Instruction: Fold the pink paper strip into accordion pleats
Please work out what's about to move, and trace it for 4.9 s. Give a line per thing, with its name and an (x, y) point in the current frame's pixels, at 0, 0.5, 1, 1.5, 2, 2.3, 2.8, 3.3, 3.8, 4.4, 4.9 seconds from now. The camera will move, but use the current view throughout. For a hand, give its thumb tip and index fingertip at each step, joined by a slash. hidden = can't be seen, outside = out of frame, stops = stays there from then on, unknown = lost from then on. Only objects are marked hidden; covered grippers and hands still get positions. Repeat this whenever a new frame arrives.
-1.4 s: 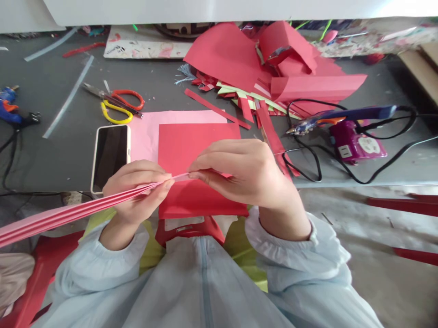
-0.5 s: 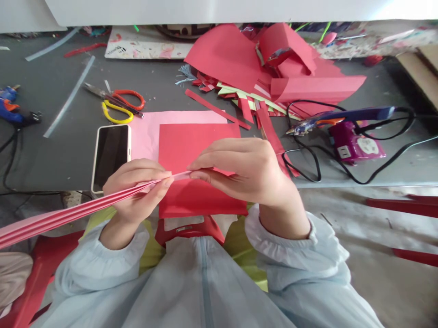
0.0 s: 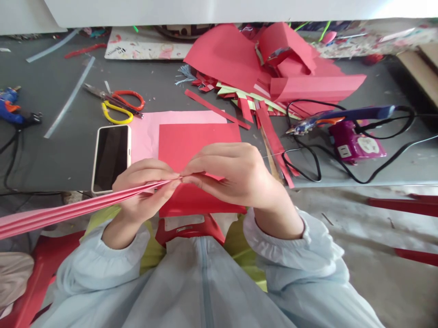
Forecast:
pleated pink paper strip: (113, 198) (113, 197) (113, 198) (116, 212) (122, 224) (123, 230) (118, 204) (128, 108) (128, 126) (148, 122) (141, 140)
left hand: (177, 180)/(178, 178) (169, 178)/(171, 178) (178, 180)/(179, 179) (177, 186)/(178, 183) (181, 192)/(179, 191) (181, 192)/(180, 194) (179, 176)/(181, 175) (145, 138)/(150, 138) (153, 139)/(157, 139) (172, 149)/(176, 141) (140, 137)/(147, 131)
right hand: (186, 179)/(183, 179) (195, 174)/(191, 176) (189, 179)/(185, 179) (188, 184)/(186, 181) (186, 192)/(187, 186) (186, 190)/(187, 188) (183, 179)/(187, 178) (209, 125)/(214, 132) (193, 171)/(191, 178) (184, 163)/(190, 169) (196, 182)/(198, 184)

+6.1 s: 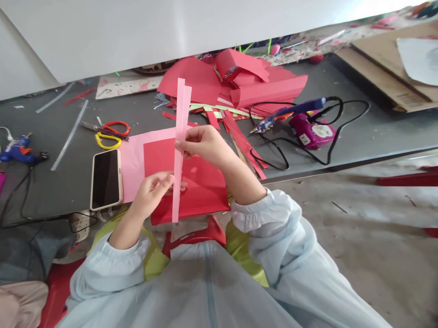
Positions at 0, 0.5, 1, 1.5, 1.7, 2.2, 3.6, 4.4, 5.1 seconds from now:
pleated pink paper strip: (179, 150) (184, 146) (184, 155) (187, 168) (188, 171) (180, 172) (163, 163) (165, 161) (161, 163)
left hand: (174, 177)/(182, 177) (188, 191)/(190, 197) (188, 199)/(189, 204) (185, 213)/(185, 218) (185, 215)/(183, 221) (182, 200)/(177, 186) (158, 162)/(155, 161) (165, 169)/(155, 152) (159, 171)/(149, 158)
right hand: (169, 146)/(182, 151) (177, 138)/(183, 143) (177, 141)/(185, 143) (189, 127)/(195, 133) (196, 120)/(201, 129) (192, 114)/(197, 127) (173, 157)/(178, 162) (172, 154)/(181, 161) (176, 154)/(185, 159)

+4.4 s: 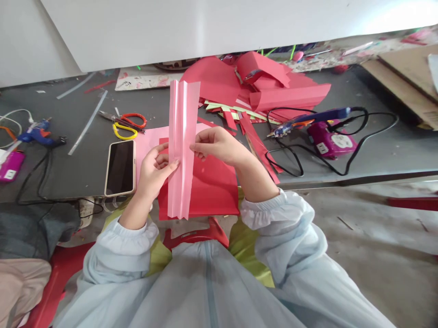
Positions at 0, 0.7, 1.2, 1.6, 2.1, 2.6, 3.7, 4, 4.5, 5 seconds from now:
pleated pink paper strip: (181, 153) (179, 154) (179, 151) (179, 151) (174, 152) (179, 155) (182, 155) (182, 156) (172, 156) (172, 155)
left hand: (181, 161)/(171, 145) (176, 161)/(166, 149) (174, 160)/(166, 152) (175, 162)/(165, 151) (169, 155)/(160, 145) (164, 151)/(162, 148) (170, 156)/(158, 163) (170, 157)/(158, 163) (157, 153)/(147, 162) (153, 153)/(144, 163)
right hand: (189, 147)/(198, 154) (195, 147)/(203, 153) (180, 154)/(187, 158) (179, 156)/(189, 160) (178, 159)/(181, 164) (185, 151)/(191, 158) (192, 152)/(205, 156) (190, 150)/(204, 157) (188, 154)/(199, 161) (192, 154)/(196, 159)

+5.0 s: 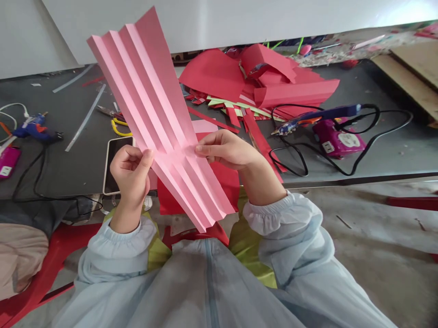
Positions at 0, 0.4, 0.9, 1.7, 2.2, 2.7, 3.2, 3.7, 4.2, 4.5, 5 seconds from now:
pleated pink paper strip: (173, 153) (173, 151) (178, 121) (170, 121) (190, 141) (200, 172) (196, 187) (194, 191) (194, 195) stops
left hand: (152, 150)/(143, 161) (152, 150)/(143, 159) (187, 167)/(178, 155) (173, 161)/(164, 156) (183, 182)/(177, 170) (185, 186)/(178, 176) (176, 161)/(165, 169) (171, 162)/(160, 169) (173, 164)/(162, 168) (174, 163)/(162, 168) (172, 162)/(163, 165)
right hand: (194, 152)/(197, 158) (192, 149)/(196, 157) (199, 130)/(206, 144) (190, 163)/(193, 164) (192, 158)/(195, 155) (199, 140)/(206, 147) (189, 159)/(201, 164) (189, 161)/(200, 163) (189, 162)/(204, 164) stops

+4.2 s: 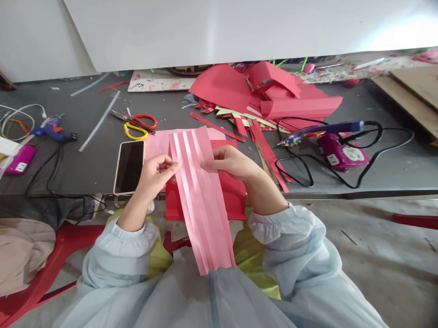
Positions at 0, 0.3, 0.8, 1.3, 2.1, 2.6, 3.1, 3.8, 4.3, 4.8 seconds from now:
pleated pink paper strip: (203, 199) (203, 199) (204, 201) (203, 199) (193, 186) (195, 190) (196, 187) (194, 153) (209, 153) (220, 159)
left hand: (184, 167)/(173, 171) (185, 167)/(173, 170) (183, 165)/(174, 168) (175, 156)/(168, 161) (167, 147)/(158, 153) (167, 147)/(158, 153) (171, 149)/(160, 154) (168, 147)/(162, 151) (177, 161)/(172, 163) (181, 198)/(180, 205)
right hand: (200, 166)/(214, 169) (200, 166)/(213, 169) (199, 168)/(214, 171) (199, 161)/(222, 168) (198, 169)/(211, 170) (199, 169)/(213, 170) (200, 168)/(206, 169) (215, 166)/(210, 160) (204, 167)/(196, 167) (208, 176)/(203, 180)

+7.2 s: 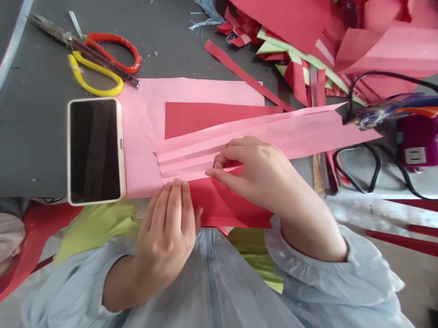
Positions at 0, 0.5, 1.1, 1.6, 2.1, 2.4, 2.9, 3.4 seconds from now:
pleated pink paper strip: (260, 137) (249, 142) (244, 147) (241, 147) (240, 146) (239, 144) (235, 148) (217, 157)
left hand: (199, 207)/(185, 185) (211, 204)/(208, 173) (221, 202)/(220, 169) (223, 200)/(221, 170) (224, 201)/(232, 167) (240, 203)/(233, 168) (253, 195)/(250, 167) (246, 196)/(252, 168)
right hand: (212, 169)/(220, 174) (229, 165)/(235, 169) (266, 155)/(274, 162) (267, 154)/(273, 161) (269, 153)/(273, 159) (270, 152)/(272, 159) (263, 154)/(267, 163) (285, 157)/(280, 161)

